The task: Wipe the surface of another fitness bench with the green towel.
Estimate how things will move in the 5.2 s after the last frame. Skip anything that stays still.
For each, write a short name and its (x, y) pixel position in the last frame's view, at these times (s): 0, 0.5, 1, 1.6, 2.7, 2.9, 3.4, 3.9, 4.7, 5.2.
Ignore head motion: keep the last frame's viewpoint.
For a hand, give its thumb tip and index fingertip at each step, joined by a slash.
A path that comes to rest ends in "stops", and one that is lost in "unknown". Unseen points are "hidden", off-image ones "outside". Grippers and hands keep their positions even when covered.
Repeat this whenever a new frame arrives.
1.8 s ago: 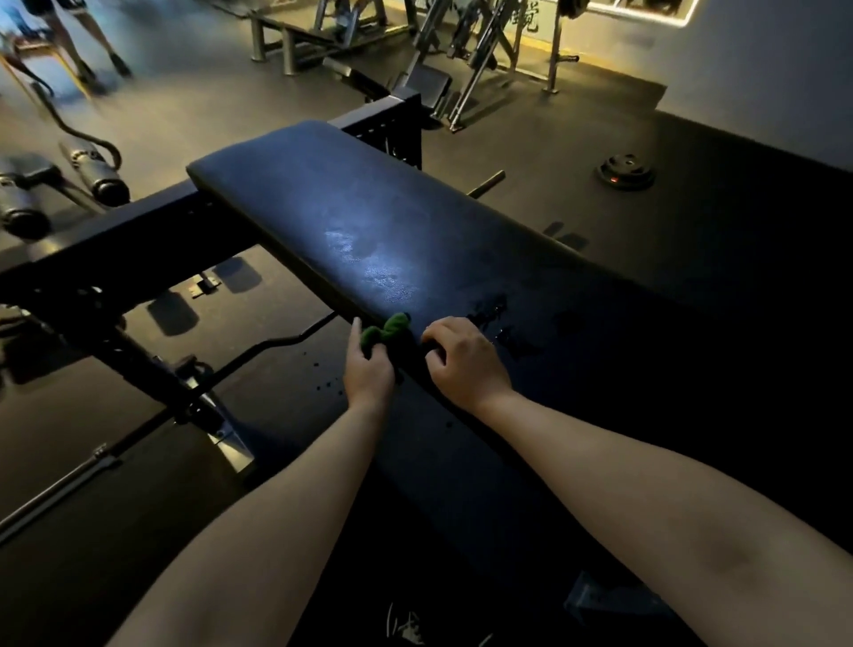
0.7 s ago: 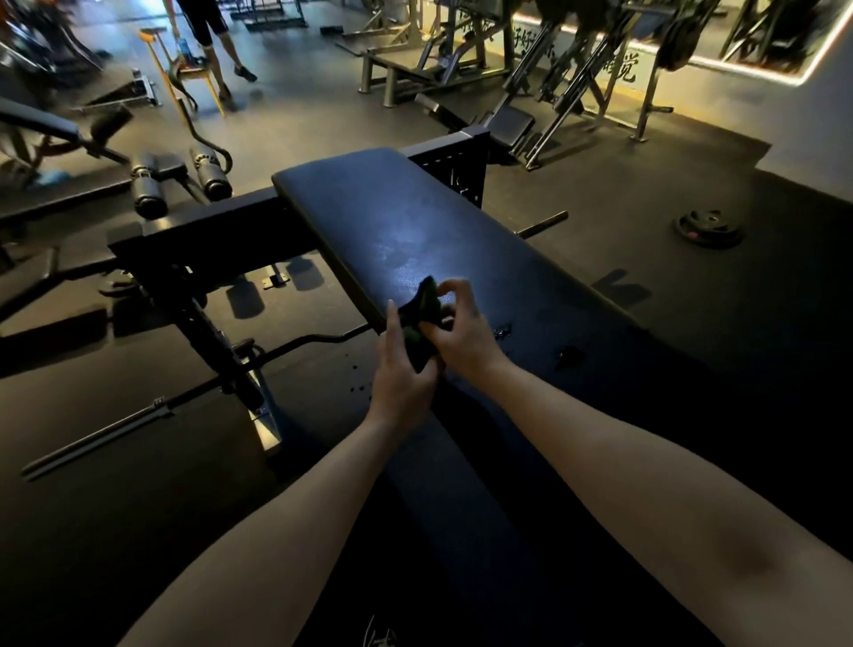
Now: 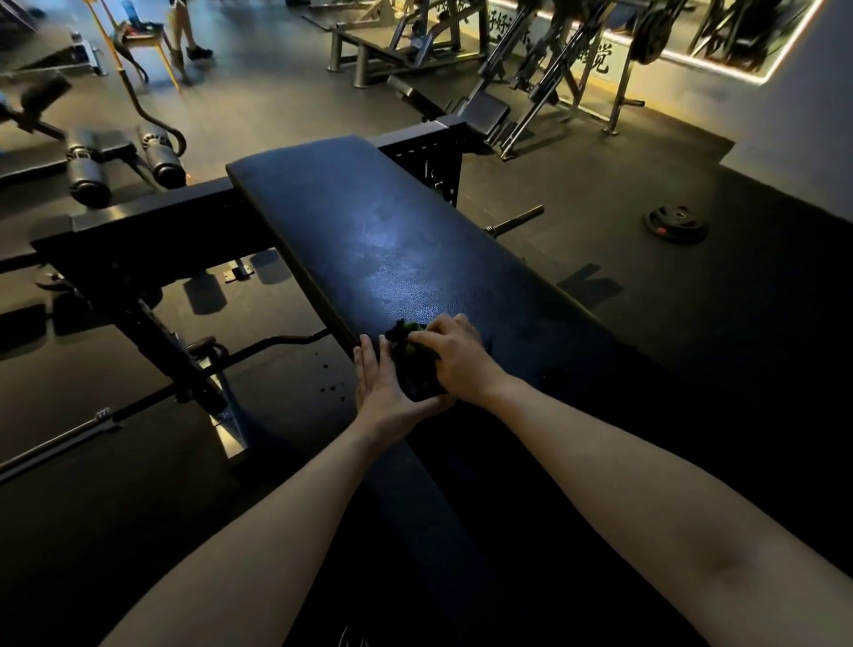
green towel: (412, 354) (473, 310) (475, 323) (432, 347) (401, 372) (358, 427) (374, 394) (384, 391) (383, 406) (402, 346)
left hand: (453, 400)/(378, 336) (453, 396)/(380, 333) (454, 397)/(381, 331) (451, 399)/(383, 333) (374, 408)/(370, 374) (348, 395)/(366, 386) (349, 380)/(344, 373) (390, 400)/(379, 393) (394, 408)/(399, 405) (410, 348)/(419, 344)
right hand: (435, 354)/(412, 338) (492, 329)/(477, 311) (496, 338)/(477, 318) (453, 361)/(432, 342) (401, 388)/(393, 369) (350, 450)/(348, 431) (399, 419)/(405, 373) (409, 411)/(413, 387) (415, 407)/(413, 391) (400, 377)/(410, 347)

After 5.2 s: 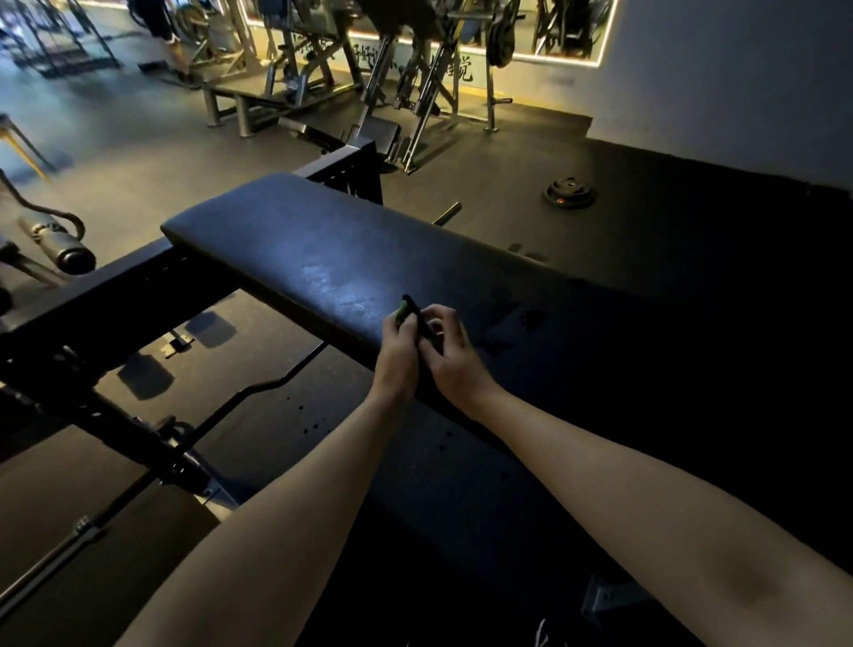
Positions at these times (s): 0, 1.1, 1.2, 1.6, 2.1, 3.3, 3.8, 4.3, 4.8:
green towel: (412, 317) (534, 257) (497, 263) (526, 256) (496, 244) (597, 279) (554, 274) (534, 282) (526, 278)
left hand: (419, 316)/(424, 313) (478, 296)/(464, 273) (477, 295)/(464, 272) (478, 296)/(464, 271) (497, 286)/(485, 264) (513, 296)/(514, 271) (511, 298)/(512, 274) (510, 299)/(512, 272) (509, 297)/(497, 266)
right hand: (419, 342)/(419, 315) (548, 260)/(537, 256) (502, 268)/(497, 260) (535, 262)/(511, 260) (501, 245)/(489, 235) (612, 284)/(603, 276) (562, 274)/(557, 265) (543, 286)/(531, 273) (537, 282)/(524, 269)

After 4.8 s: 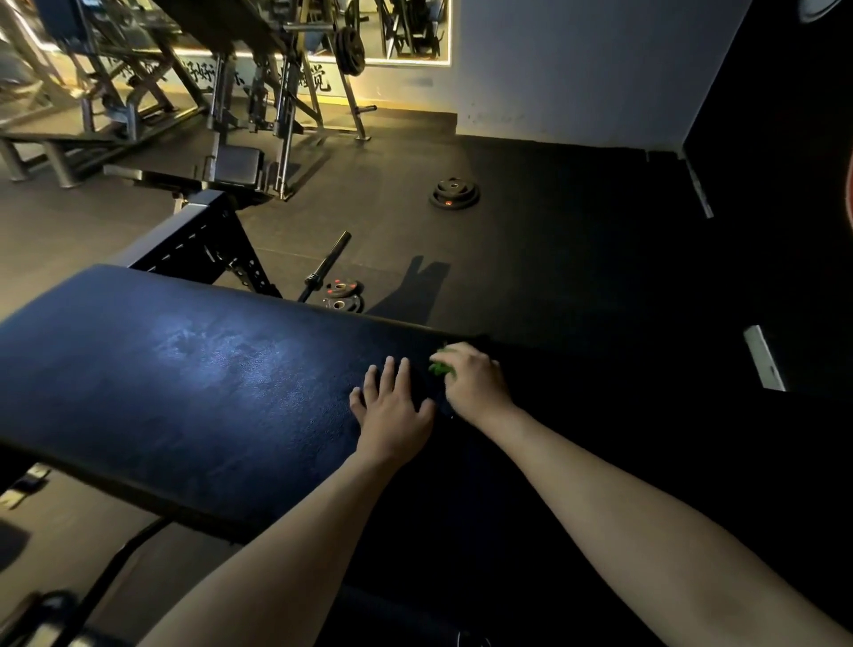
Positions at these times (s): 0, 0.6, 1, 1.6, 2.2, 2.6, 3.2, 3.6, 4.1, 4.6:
green towel: (441, 365) (388, 381) (446, 343) (435, 383) (423, 447) (423, 459) (416, 455) (380, 437) (335, 523) (340, 574)
left hand: (427, 396)/(403, 356) (388, 406)/(349, 377) (382, 416)/(353, 386) (400, 479)/(374, 438) (419, 522)/(345, 488) (430, 526)/(338, 494) (422, 545)/(319, 540) (423, 552)/(316, 539) (425, 555)/(303, 565) (414, 576)/(329, 553)
right hand: (454, 369)/(435, 353) (400, 382)/(378, 372) (470, 349)/(442, 335) (459, 384)/(424, 374) (448, 445)/(414, 434) (438, 456)/(407, 446) (429, 453)/(401, 448) (390, 429)/(363, 425) (347, 501)/(309, 509) (315, 567)/(277, 587)

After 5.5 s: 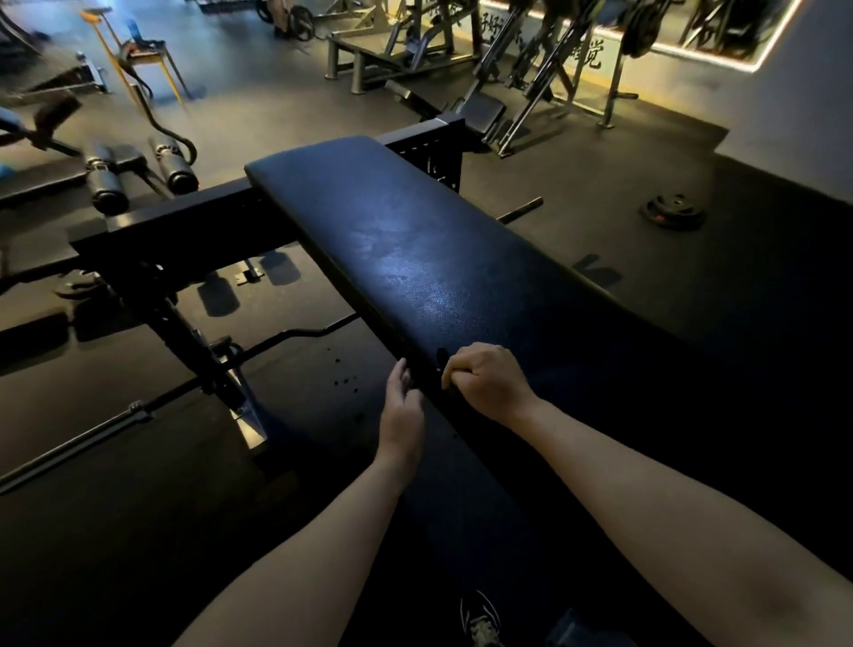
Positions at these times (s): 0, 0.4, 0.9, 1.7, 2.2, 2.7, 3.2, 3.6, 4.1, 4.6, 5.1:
green towel: (443, 363) (386, 368) (395, 338) (413, 350) (436, 386) (439, 379) (462, 444) (464, 406) (477, 465) (486, 449) (537, 373)
left hand: (417, 393)/(406, 361) (388, 367)/(384, 353) (390, 337)/(380, 328) (401, 329)/(397, 354) (439, 377)/(427, 389) (434, 372)/(421, 382) (476, 437)/(468, 452) (459, 397)/(449, 404) (499, 459)/(482, 461) (489, 429)/(481, 426) (530, 429)/(468, 419)
right hand: (457, 376)/(442, 387) (399, 379)/(375, 353) (441, 374)/(445, 358) (439, 375)/(445, 351) (472, 419)/(481, 381) (486, 430)/(488, 394) (507, 464)/(513, 411) (514, 461)/(507, 412) (527, 463)/(511, 420) (512, 497)/(498, 421) (555, 388)/(540, 353)

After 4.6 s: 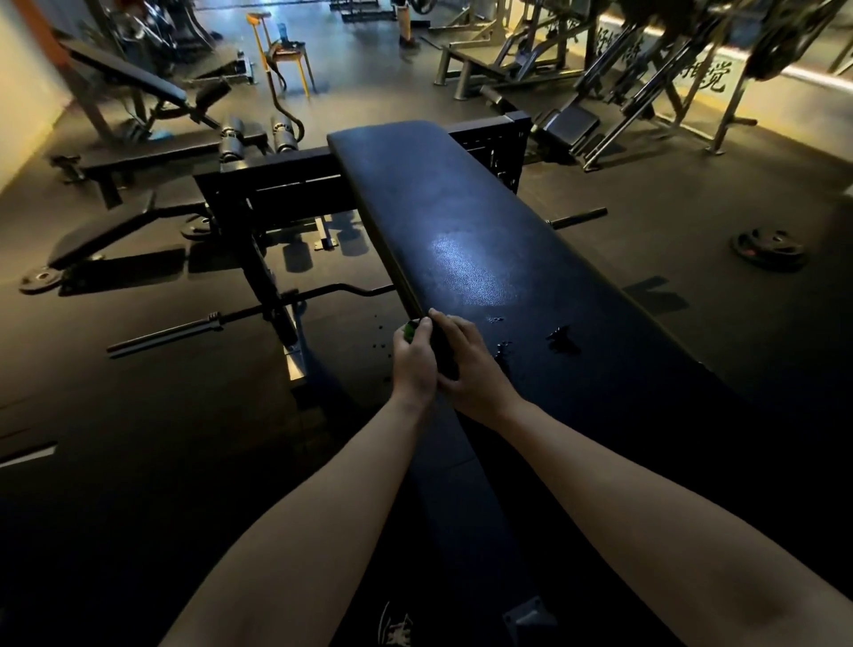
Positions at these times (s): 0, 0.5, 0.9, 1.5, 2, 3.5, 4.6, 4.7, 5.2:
green towel: (421, 335) (495, 307) (427, 328) (420, 328) (482, 301) (586, 269) (634, 295) (622, 294) (637, 304)
left hand: (427, 321)/(425, 321) (467, 337)/(432, 335) (473, 358)/(442, 333) (468, 355)/(440, 329) (467, 345)/(435, 303) (530, 308)/(526, 284) (539, 313)/(543, 290) (534, 316)/(538, 284) (529, 329)/(526, 303)
right hand: (432, 374)/(434, 314) (505, 320)/(503, 293) (444, 333)/(419, 317) (433, 334)/(410, 327) (478, 310)/(475, 291) (590, 277)/(580, 267) (649, 311)/(639, 291) (623, 310)/(612, 291) (631, 324)/(628, 303)

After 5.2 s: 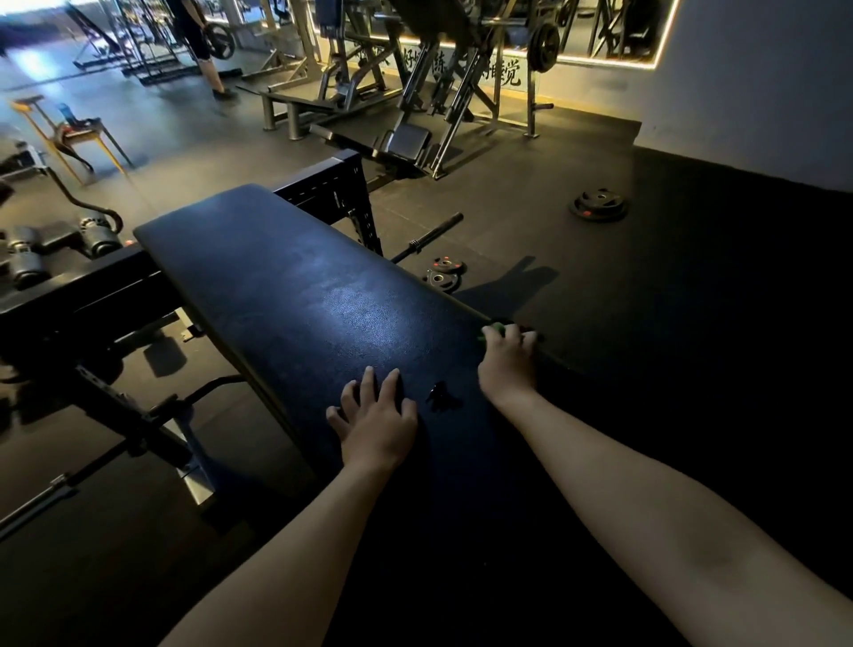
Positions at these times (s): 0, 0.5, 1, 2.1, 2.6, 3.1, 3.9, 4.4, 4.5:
green towel: (497, 331) (505, 326) (439, 348) (375, 377) (412, 353) (396, 331) (308, 385) (269, 451) (262, 451)
left hand: (404, 398)/(394, 368) (406, 399)/(395, 367) (406, 398)/(397, 367) (349, 426)/(313, 390) (350, 436)/(307, 405) (349, 431)/(289, 398) (328, 449)/(278, 416) (250, 429)/(272, 425) (259, 436)/(267, 430)
right hand: (498, 353)/(490, 331) (519, 338)/(508, 313) (460, 353)/(435, 343) (382, 393)/(360, 382) (421, 368)/(400, 356) (412, 334)/(402, 319) (315, 391)/(296, 390) (264, 475)/(224, 422) (259, 467)/(229, 418)

